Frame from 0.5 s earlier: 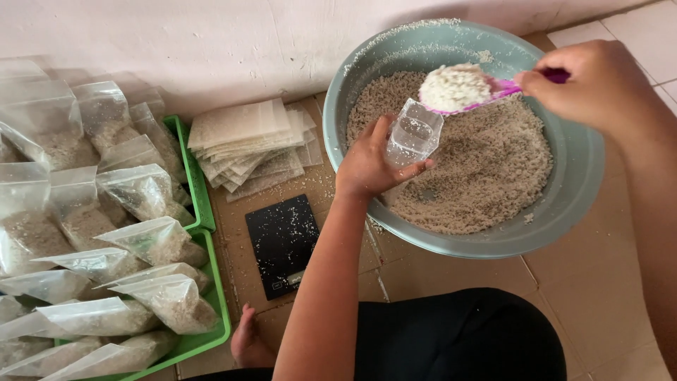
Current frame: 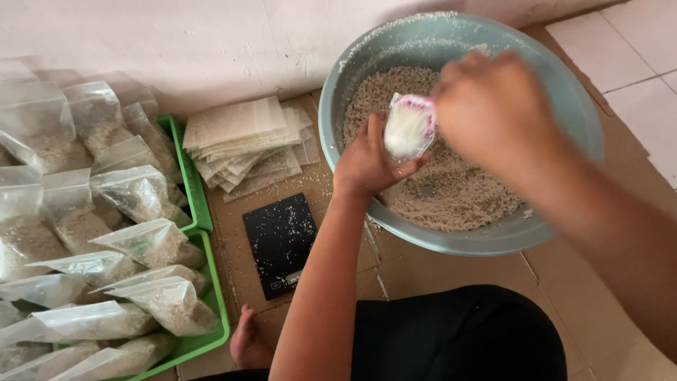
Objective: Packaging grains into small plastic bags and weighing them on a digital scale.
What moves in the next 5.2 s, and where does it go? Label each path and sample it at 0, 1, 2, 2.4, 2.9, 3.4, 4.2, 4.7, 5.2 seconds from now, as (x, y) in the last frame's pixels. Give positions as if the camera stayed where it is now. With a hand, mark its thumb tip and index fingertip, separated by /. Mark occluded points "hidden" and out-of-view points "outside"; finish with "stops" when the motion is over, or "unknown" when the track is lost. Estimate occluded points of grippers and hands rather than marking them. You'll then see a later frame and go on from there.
pink plastic rice scoop: (425, 108) (424, 171) (475, 105) (439, 115) (442, 108) (491, 97) (457, 140) (432, 182) (484, 106)
right hand: (469, 107)/(463, 107) (436, 163)/(444, 173) (507, 95)/(515, 122) (457, 116)/(475, 141) (466, 110)/(485, 119) (520, 104)/(531, 97) (476, 144)/(473, 144) (444, 175)/(451, 182) (517, 114)/(510, 121)

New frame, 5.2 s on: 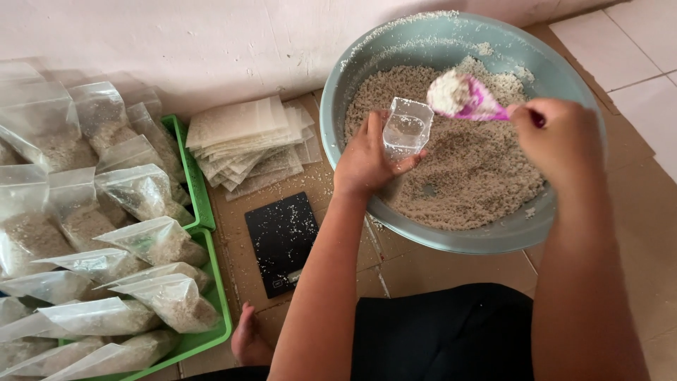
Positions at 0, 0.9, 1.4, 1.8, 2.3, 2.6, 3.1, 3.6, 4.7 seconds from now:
pink plastic rice scoop: (486, 106) (448, 124) (475, 102) (463, 110) (508, 103) (446, 112) (434, 187) (424, 197) (435, 195)
small clear plastic bag: (406, 133) (410, 139) (408, 136) (408, 137) (408, 131) (407, 135) (406, 132) (398, 129) (392, 104)
left hand: (426, 156)/(388, 123) (429, 164)/(392, 120) (427, 160)/(389, 121) (426, 160)/(389, 123) (421, 157)/(387, 122) (426, 161)/(390, 121) (420, 161)/(390, 122) (415, 149)/(385, 114) (409, 129)/(377, 98)
right hand: (518, 114)/(511, 121) (466, 125)/(484, 156) (510, 109)/(511, 112) (494, 118)/(494, 124) (541, 119)/(544, 108) (479, 123)/(478, 116) (453, 187)/(456, 184) (396, 185)/(403, 135) (461, 197)/(481, 190)

